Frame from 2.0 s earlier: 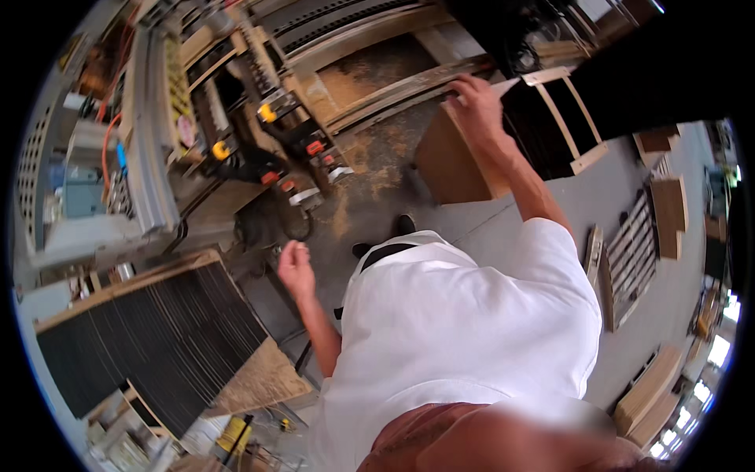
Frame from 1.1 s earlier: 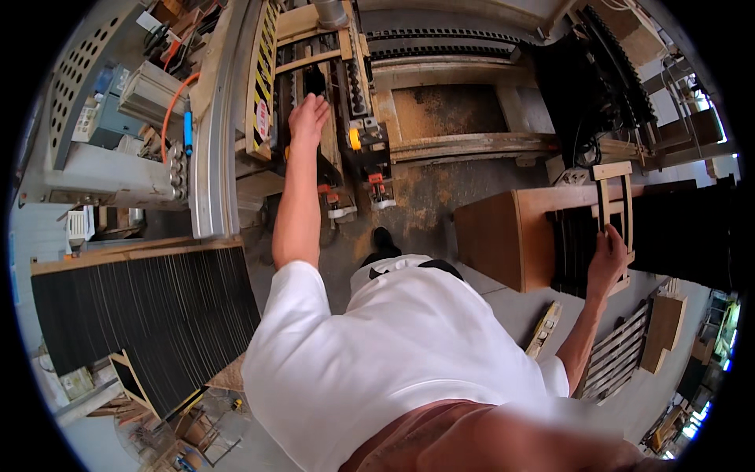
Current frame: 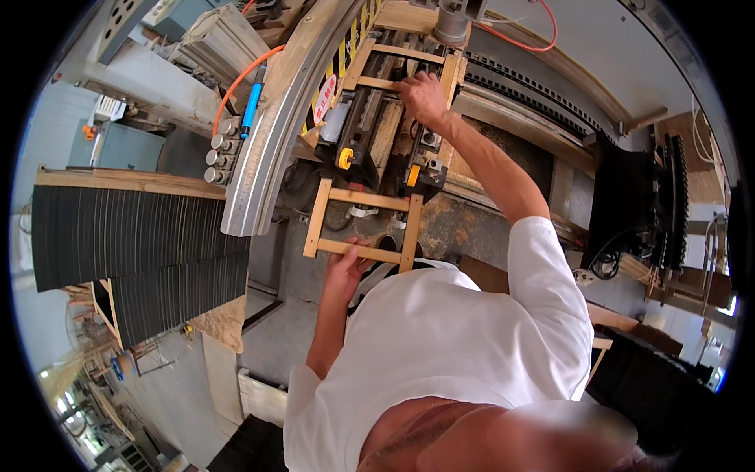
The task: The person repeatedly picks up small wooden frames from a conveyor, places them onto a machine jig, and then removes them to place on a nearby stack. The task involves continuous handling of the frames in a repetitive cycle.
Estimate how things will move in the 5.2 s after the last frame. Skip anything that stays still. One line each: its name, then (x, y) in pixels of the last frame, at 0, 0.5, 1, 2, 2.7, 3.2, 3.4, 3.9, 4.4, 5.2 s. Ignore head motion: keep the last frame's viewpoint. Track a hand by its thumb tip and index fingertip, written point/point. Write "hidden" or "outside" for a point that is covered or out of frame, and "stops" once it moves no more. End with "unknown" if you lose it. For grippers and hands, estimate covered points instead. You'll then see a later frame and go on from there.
small wooden frame: (363, 225) (370, 230) (348, 247) (113, 352) (103, 313) (102, 301) (99, 298) (102, 313) stops
small wooden frame: (403, 71) (403, 55) (404, 54) (407, 58) (407, 58) (407, 58) (407, 58) (407, 58) (411, 58) (360, 217)
small wooden frame: (597, 361) (597, 361) (597, 361) (597, 361) (597, 361) (597, 361) (597, 361) (582, 363) (587, 338) (402, 75)
left hand: (353, 249)/(356, 239) (356, 253)/(360, 246) (335, 266)/(342, 261) (113, 379)/(111, 366) (108, 315)/(94, 309) (117, 299)/(108, 285) (106, 296)/(95, 283) (313, 215)/(316, 200) (401, 55)/(397, 63) (347, 238)/(351, 228)
right hand: (408, 96)/(397, 85) (411, 74)/(406, 72) (411, 71)/(406, 69) (316, 193)/(310, 181) (388, 262)/(389, 251) (432, 283)/(434, 269) (463, 293)/(467, 280) (559, 378)/(569, 376) (561, 360)/(571, 356) (414, 101)/(402, 90)

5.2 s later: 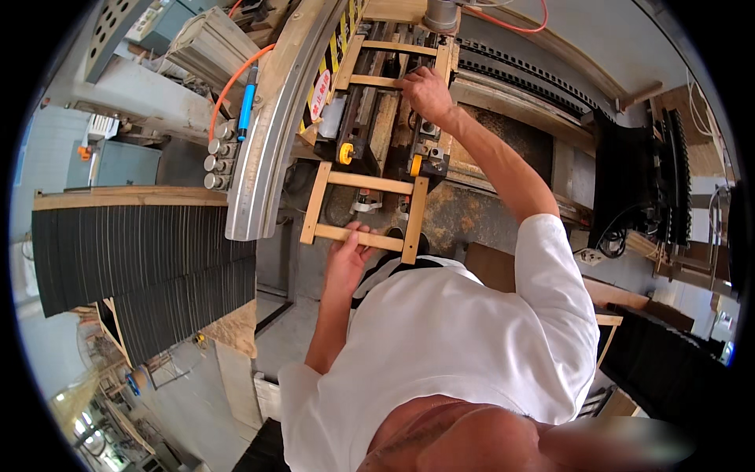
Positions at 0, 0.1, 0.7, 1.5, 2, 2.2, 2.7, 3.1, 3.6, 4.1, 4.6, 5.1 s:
small wooden frame: (366, 211) (363, 222) (340, 249) (273, 297) (123, 347) (115, 296) (111, 327) (105, 314) (108, 331) stops
small wooden frame: (395, 66) (395, 64) (397, 45) (394, 39) (402, 46) (402, 46) (402, 46) (402, 46) (402, 46) (402, 46) (404, 51) (371, 187)
small wooden frame: (605, 337) (605, 337) (605, 337) (605, 337) (605, 337) (605, 337) (605, 337) (605, 337) (605, 337) (593, 369) (553, 205) (394, 76)
left hand: (354, 234)/(357, 224) (353, 245)/(356, 234) (338, 263)/(340, 257) (286, 323)/(276, 315) (122, 377)/(122, 367) (104, 326)/(110, 322) (116, 324)/(103, 317) (116, 313)/(102, 305) (213, 304)/(216, 295) (379, 127)/(378, 121) (392, 55)/(393, 59) (358, 209)/(362, 198)
right hand: (410, 91)/(397, 81) (409, 88)/(398, 78) (410, 64)/(409, 63) (417, 58)/(419, 58) (330, 198)/(322, 186) (348, 260)/(340, 249) (383, 275)/(381, 261) (418, 281)/(416, 267) (582, 321)/(594, 318) (580, 352)/(589, 347) (540, 244)/(546, 234) (404, 102)/(395, 91)

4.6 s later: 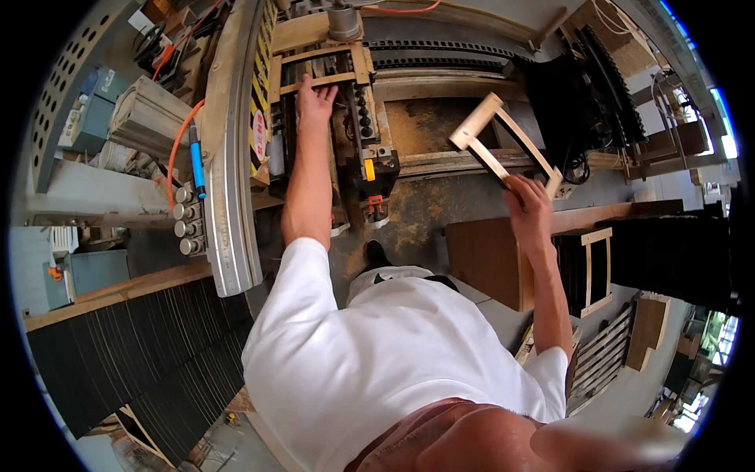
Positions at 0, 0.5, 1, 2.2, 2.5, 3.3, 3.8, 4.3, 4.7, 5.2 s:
small wooden frame: (319, 70) (334, 205) (326, 263) (260, 373) (177, 464) (139, 441) stops
small wooden frame: (506, 146) (318, 95) (311, 66) (309, 59) (320, 65) (320, 65) (320, 65) (320, 65) (320, 65) (315, 81)
small wooden frame: (597, 271) (597, 271) (597, 271) (597, 271) (597, 271) (597, 271) (597, 271) (597, 258) (570, 200) (463, 120)
left hand: (308, 77)/(311, 81) (329, 231)/(329, 220) (330, 283)/(329, 276) (281, 404)/(269, 396) outside outside/(138, 471) (356, 304)/(355, 300) (363, 233)/(361, 228) (315, 110)/(314, 109) (307, 93)/(312, 94)
right hand: (509, 193)/(511, 180) (335, 116)/(323, 109) (326, 82)/(312, 79) (327, 73)/(320, 65) (280, 155)/(271, 144) (388, 268)/(383, 257) (576, 245)/(585, 238) (591, 273)/(596, 265) (565, 241)/(569, 231) (469, 164)/(467, 151)

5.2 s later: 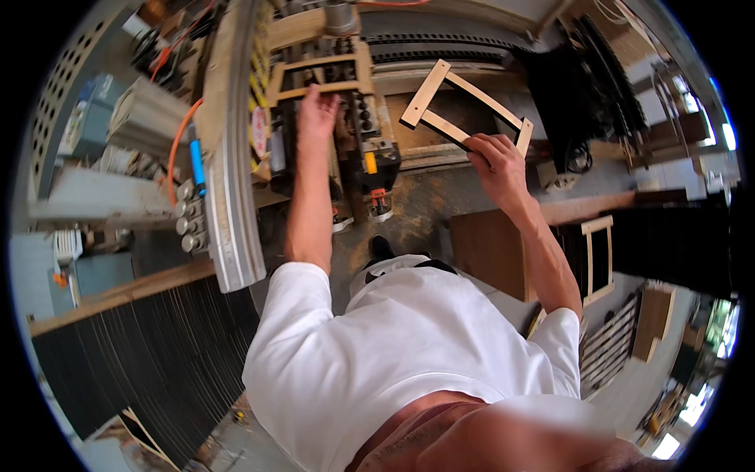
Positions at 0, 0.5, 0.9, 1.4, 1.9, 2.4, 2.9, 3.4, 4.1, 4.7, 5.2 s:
small wooden frame: (320, 76) (348, 206) (349, 242) (350, 252) (339, 265) (254, 406) (139, 431) (137, 437) stops
small wooden frame: (467, 112) (322, 89) (313, 64) (310, 61) (311, 59) (308, 58) (322, 60) stops
small wooden frame: (598, 260) (598, 260) (598, 260) (598, 260) (598, 260) (598, 260) (598, 260) (598, 260) (595, 258) (585, 204) (492, 127)
left hand: (313, 87)/(317, 89) (348, 233)/(348, 222) (353, 259)/(353, 251) (356, 262)/(354, 257) (349, 275)/(344, 271) (277, 434)/(271, 425) (146, 456)/(143, 448) outside (383, 261)/(382, 257) (322, 126)/(323, 124) (307, 80)/(313, 82)
right hand: (473, 155)/(471, 143) (335, 111)/(325, 105) (331, 81)/(316, 76) (325, 73)/(316, 72) (324, 75)/(318, 74) (323, 68)/(316, 60) (317, 208)/(307, 200) (395, 235)/(392, 224) (583, 273)/(590, 269) (581, 240)/(586, 232) (502, 174)/(503, 161)

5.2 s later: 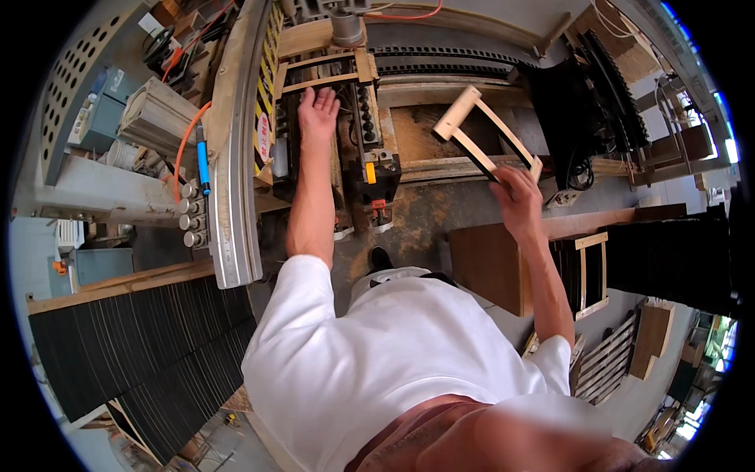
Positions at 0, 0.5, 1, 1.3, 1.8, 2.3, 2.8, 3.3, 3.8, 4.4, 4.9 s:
small wooden frame: (323, 72) (321, 81) (334, 221) (330, 271) (335, 277) (325, 291) (242, 428) (133, 427) (126, 432) stops
small wooden frame: (488, 138) (373, 89) (321, 94) (316, 78) (315, 67) (315, 70) (310, 68) (322, 66) stops
left hand: (308, 90)/(314, 91) (314, 88)/(320, 88) (327, 249)/(323, 236) (331, 296)/(325, 289) (335, 292)/(333, 287) (331, 305)/(323, 301) (264, 448)/(246, 442) (134, 455)/(133, 447) (140, 464)/(135, 444) (162, 459)/(162, 451) (330, 246)/(328, 236)
right hand: (498, 184)/(498, 172) (398, 122)/(390, 114) (338, 113)/(324, 109) (333, 96)/(323, 93) (330, 85)/(325, 86) (330, 83)/(321, 84) (329, 79)/(319, 72) (315, 240)/(306, 232) (389, 257)/(384, 246) (470, 255)/(467, 244) (577, 280)/(584, 269)

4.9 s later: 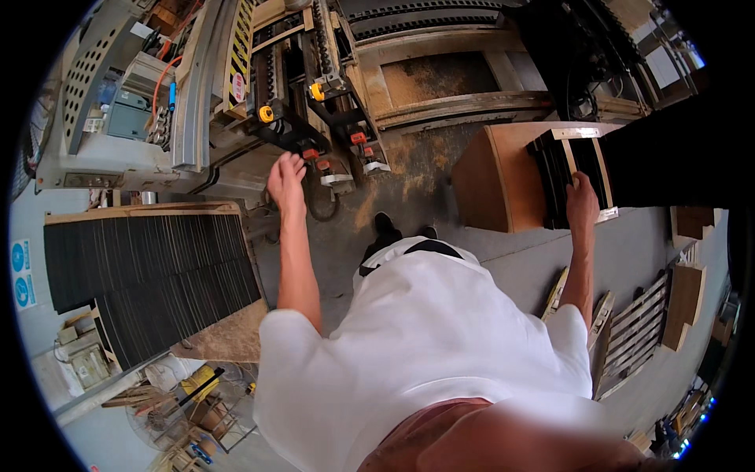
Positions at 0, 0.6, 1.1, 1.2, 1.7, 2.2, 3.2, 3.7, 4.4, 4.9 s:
small wooden frame: (281, 26) (281, 31) (290, 80) (289, 102) (285, 175) (295, 208) (241, 311) (143, 403) (103, 339) (98, 346)
small wooden frame: (586, 172) (538, 101) (312, 28) (285, 37) (272, 36) (269, 33) (272, 25) (262, 39) stops
left hand: (283, 157)/(287, 153) (269, 42)/(277, 50) (287, 94)/(291, 89) (289, 123)/(290, 115) (291, 201)/(290, 196) (305, 220)/(305, 220) (263, 313)/(253, 312) (152, 431)/(150, 421) (92, 355)/(95, 361) (103, 320)/(99, 325)
right hand: (571, 184)/(578, 171) (541, 141)/(544, 127) (336, 51)/(329, 44) (308, 56)/(301, 51) (291, 48)/(284, 47) (288, 40)/(288, 39) (282, 32)/(279, 26) (237, 134)/(229, 134) (333, 184)/(330, 178) (367, 179)/(365, 174)

